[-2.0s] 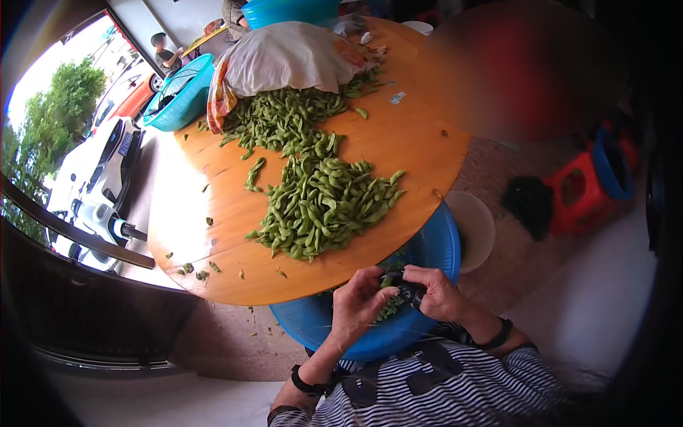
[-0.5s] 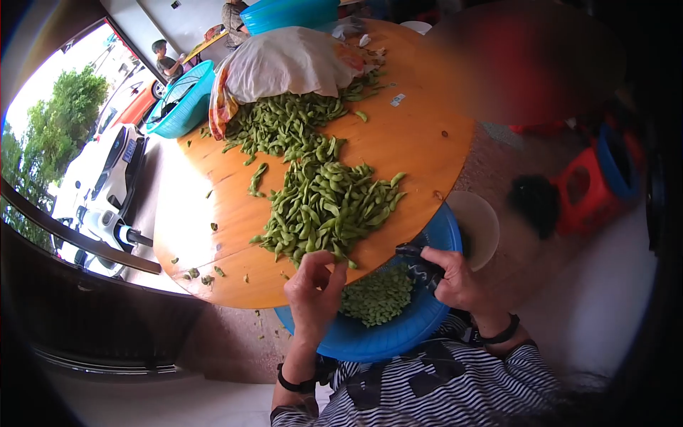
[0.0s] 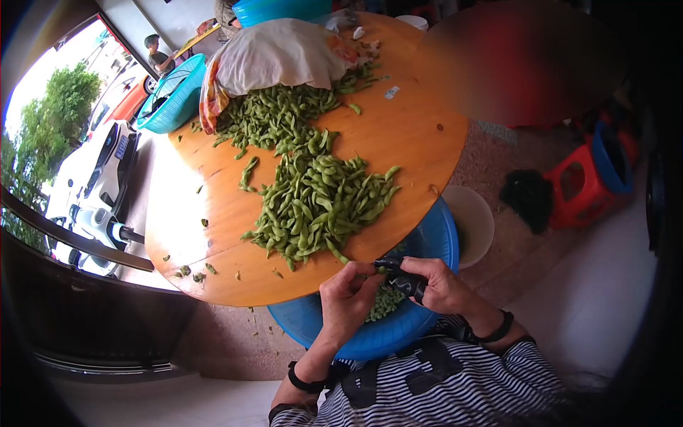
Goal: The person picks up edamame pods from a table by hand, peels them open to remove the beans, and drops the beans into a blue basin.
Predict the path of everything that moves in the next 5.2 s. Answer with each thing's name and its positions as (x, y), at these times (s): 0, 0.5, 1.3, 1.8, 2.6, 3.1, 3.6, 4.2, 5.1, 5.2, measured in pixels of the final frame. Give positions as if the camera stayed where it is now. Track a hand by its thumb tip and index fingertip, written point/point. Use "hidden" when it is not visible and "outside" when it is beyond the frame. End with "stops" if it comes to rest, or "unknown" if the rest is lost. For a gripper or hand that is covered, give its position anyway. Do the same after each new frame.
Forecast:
black handheld peeling tool: (403, 280) (415, 284) (407, 288) (412, 281) (442, 257) (414, 277) (418, 285) (413, 294) (415, 287) (415, 287)
green edamame pod: (381, 272) (391, 287) (384, 279) (389, 277) hidden hidden hidden hidden hidden hidden
green edamame pod: (337, 253) (337, 253) (337, 253) (337, 253) (373, 261) (391, 267) (394, 286) stops
left hand: (379, 277)/(375, 274) (384, 287)/(378, 286) (376, 274)/(389, 270) (383, 284)/(392, 274) (370, 267)/(369, 257) (386, 274)/(380, 273) (385, 286)/(382, 279) (391, 292)/(386, 287) (395, 287)/(386, 276) (390, 288)/(386, 277)
right hand: (418, 287)/(389, 273) (420, 273)/(395, 284) (417, 300)/(403, 282) (422, 295)/(410, 277) (453, 268)/(439, 254) (418, 284)/(397, 280) (419, 274)/(397, 285) (423, 301)/(406, 290) (427, 295)/(408, 282) (429, 294)/(409, 281)

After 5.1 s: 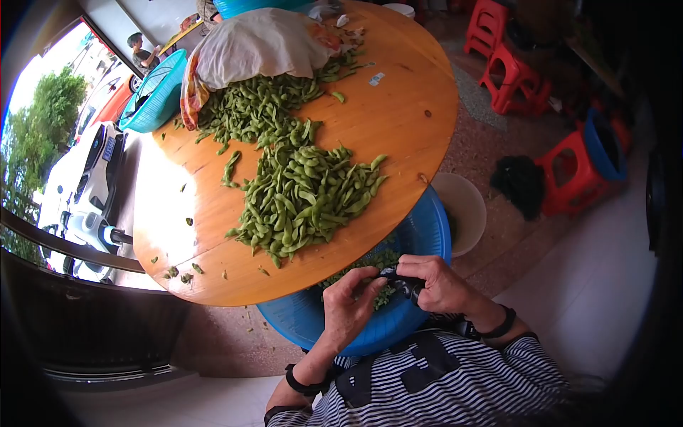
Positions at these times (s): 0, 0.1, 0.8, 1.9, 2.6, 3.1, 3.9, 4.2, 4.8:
black handheld peeling tool: (406, 282) (406, 282) (405, 274) (413, 276) (407, 274) (403, 267) (405, 273) (403, 275) (394, 280)
green edamame pod: (382, 279) (381, 280) (387, 277) (387, 277) (382, 272) (384, 263) (374, 270) (374, 271) (377, 277)
left hand: (385, 282)/(375, 270) (379, 283)/(375, 271) (386, 290)/(381, 277) (379, 277)/(388, 288) (381, 275)/(390, 279) (378, 278)/(384, 265) (376, 275)/(384, 275) (375, 275)/(382, 275) (386, 293)/(387, 281)
right hand: (419, 289)/(398, 276) (420, 289)/(400, 275) (413, 280)/(404, 268) (422, 288)/(398, 283) (421, 278)/(405, 268) (405, 275)/(400, 262) (412, 279)/(401, 265) (411, 280)/(400, 266) (402, 289)/(390, 275)

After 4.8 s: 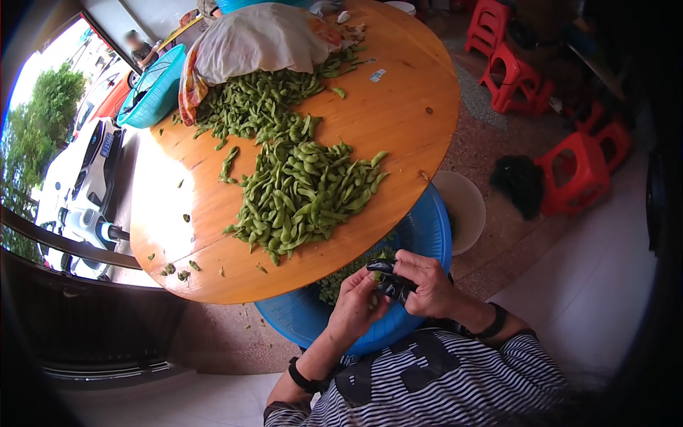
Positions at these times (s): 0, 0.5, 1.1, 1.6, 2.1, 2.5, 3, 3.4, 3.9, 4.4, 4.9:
black handheld peeling tool: (394, 279) (394, 280) (407, 264) (402, 270) (462, 220) (500, 194) (459, 217) (390, 274) (398, 266) (406, 281) (404, 277)
green edamame pod: (377, 275) (376, 277) (391, 255) (387, 259) (447, 213) hidden hidden hidden hidden hidden hidden
green edamame pod: hidden hidden hidden hidden hidden hidden hidden (355, 257) (374, 257) (381, 278) (377, 268)
left hand: (386, 292)/(387, 280) (375, 269)/(382, 271) (378, 266)/(389, 260) (386, 270)/(386, 269) (341, 251)/(389, 250) (373, 283)/(382, 276) (284, 251)/(283, 240) (356, 279)/(349, 273) (370, 271)/(364, 268) (368, 286)/(365, 272) (369, 276)/(365, 272)
right hand: (402, 288)/(390, 274) (407, 290)/(389, 273) (411, 279)/(407, 256) (407, 285)/(400, 259) (459, 230)/(454, 213) (506, 208)/(505, 185) (470, 229)/(452, 209) (403, 281)/(378, 282) (410, 273)/(385, 275) (414, 282)/(387, 288) (413, 284)/(386, 283)

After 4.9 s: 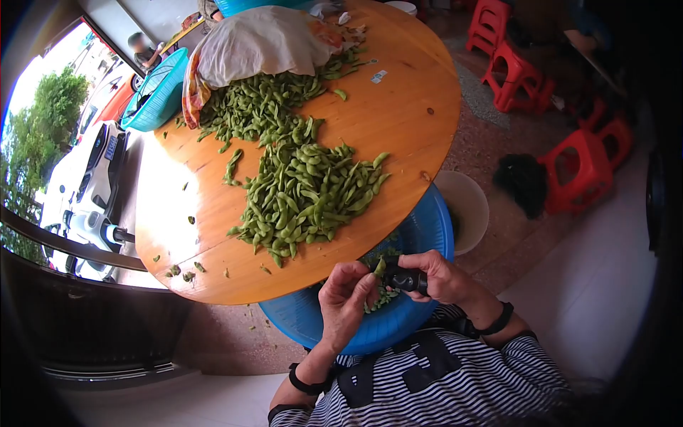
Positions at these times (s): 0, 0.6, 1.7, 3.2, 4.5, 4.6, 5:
left hand: (371, 276)/(367, 272) (370, 277)/(367, 274) (371, 270)/(370, 268) (385, 277)/(386, 273) (376, 267)/(387, 278) (378, 268)/(388, 277) (383, 271)/(392, 268)
right hand: (415, 284)/(388, 283) (407, 281)/(388, 280) (413, 280)/(390, 278) (426, 283)/(399, 275) (417, 285)/(401, 276) (414, 289)/(401, 272) (416, 283)/(401, 269)

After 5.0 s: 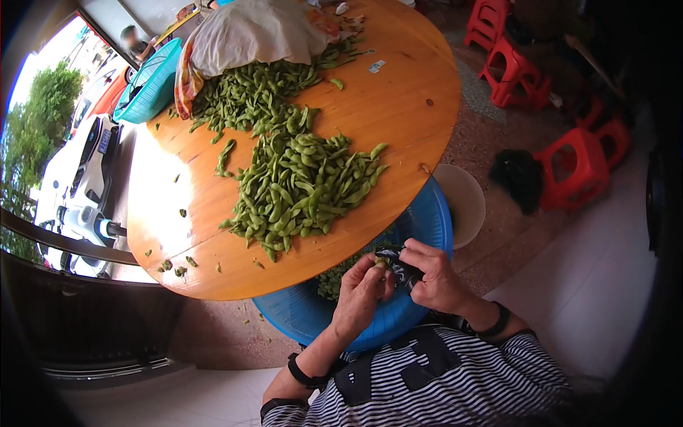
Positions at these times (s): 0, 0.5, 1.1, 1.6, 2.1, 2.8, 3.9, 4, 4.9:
black handheld peeling tool: (403, 269) (415, 259) (407, 260) (424, 245) (493, 196) (467, 219) (418, 270) (421, 270) (406, 270)
green edamame pod: (381, 263) (387, 262) (386, 261) (400, 247) hidden hidden hidden hidden hidden
green edamame pod: hidden hidden hidden hidden hidden hidden (397, 268) (397, 268) (380, 261)
left hand: (381, 266)/(390, 263) (380, 267)/(389, 263) (384, 267)/(387, 265) (387, 265)/(390, 268) (372, 257)/(367, 256) (381, 258)/(378, 253) (390, 271)/(386, 268) (390, 276)/(387, 273) (383, 265)/(385, 266)
right hand: (415, 279)/(400, 264) (426, 269)/(408, 269) (414, 272)/(404, 257) (431, 249)/(409, 237) (495, 200)/(494, 181) (475, 235)/(459, 219) (427, 276)/(402, 267) (425, 275)/(402, 270) (420, 281)/(404, 267)

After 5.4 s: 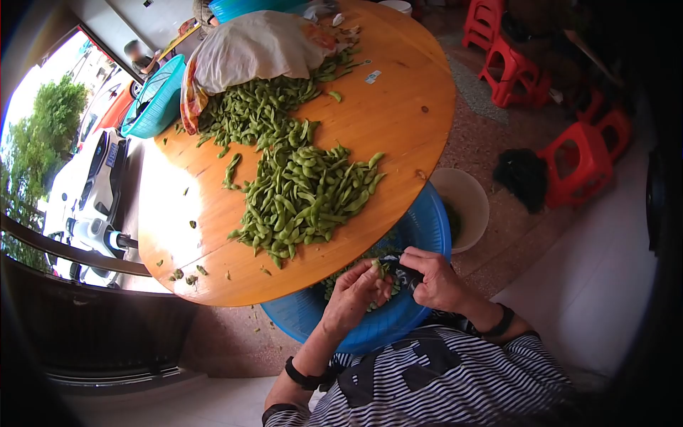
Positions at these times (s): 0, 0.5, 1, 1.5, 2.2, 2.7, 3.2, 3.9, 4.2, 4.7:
black handheld peeling tool: (403, 271) (399, 275) (485, 209) (491, 208) (420, 275) (402, 279) (407, 277) (480, 203) (409, 249) (396, 274)
green edamame pod: (378, 267) (379, 269) (466, 206) hidden hidden hidden hidden hidden hidden hidden
green edamame pod: hidden hidden hidden hidden hidden hidden hidden hidden (352, 240) (371, 266)
left hand: (374, 264)/(386, 268) (377, 272)/(384, 264) (381, 258)/(384, 247) (389, 234)/(390, 213) (387, 278)/(389, 269) (375, 277)/(370, 276) (375, 277)/(372, 277) (309, 217)/(301, 214) (342, 250)/(337, 246) (363, 270)/(363, 264)
right hand: (418, 284)/(400, 271) (411, 287)/(394, 267) (490, 222)/(482, 205) (497, 220)/(490, 197) (433, 284)/(404, 273) (411, 284)/(389, 285) (416, 289)/(392, 284) (486, 219)/(479, 189) (428, 266)/(398, 246) (404, 282)/(386, 279)

